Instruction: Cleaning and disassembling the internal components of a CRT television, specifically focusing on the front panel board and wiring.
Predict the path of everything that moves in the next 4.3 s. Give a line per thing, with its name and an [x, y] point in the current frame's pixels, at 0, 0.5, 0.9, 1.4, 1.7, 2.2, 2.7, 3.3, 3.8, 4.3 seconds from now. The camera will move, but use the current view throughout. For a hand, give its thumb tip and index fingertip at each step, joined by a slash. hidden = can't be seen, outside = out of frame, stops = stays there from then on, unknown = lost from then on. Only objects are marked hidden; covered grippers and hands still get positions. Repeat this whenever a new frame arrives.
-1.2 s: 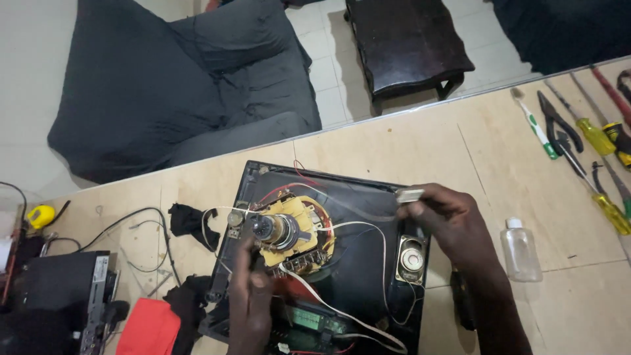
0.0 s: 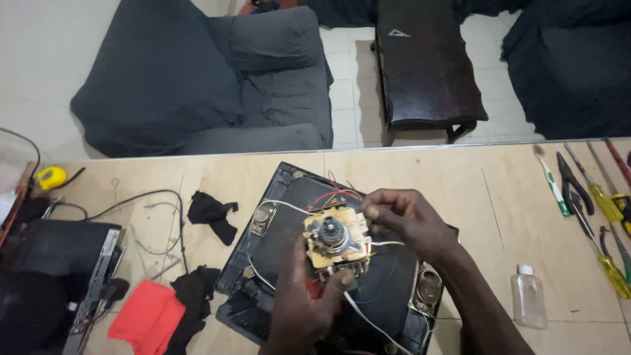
opened CRT television: [333, 271] [308, 277] [287, 274] [228, 233] [324, 249] [320, 244] [320, 238] [314, 225] [347, 271] [345, 245]
white wire connector: [363, 219] [363, 213] [368, 201] [373, 196] [373, 197] [363, 210] [361, 214] hidden hidden hidden
left hand: [347, 273]/[307, 229] [350, 272]/[307, 224] [347, 274]/[310, 224] [306, 262]/[289, 207] [339, 228]/[357, 222] [349, 241]/[347, 249] [364, 220]/[363, 229] [350, 220]/[356, 230] [365, 236]/[370, 242] [323, 308]/[318, 294]
right hand: [366, 212]/[361, 216] [360, 207]/[359, 210] [376, 208]/[379, 196] [382, 197]/[385, 195] [382, 194]/[383, 189] [369, 215]/[370, 208] [367, 214]/[368, 214] [389, 230]/[392, 237] [377, 222]/[385, 218] [514, 206]/[507, 204]

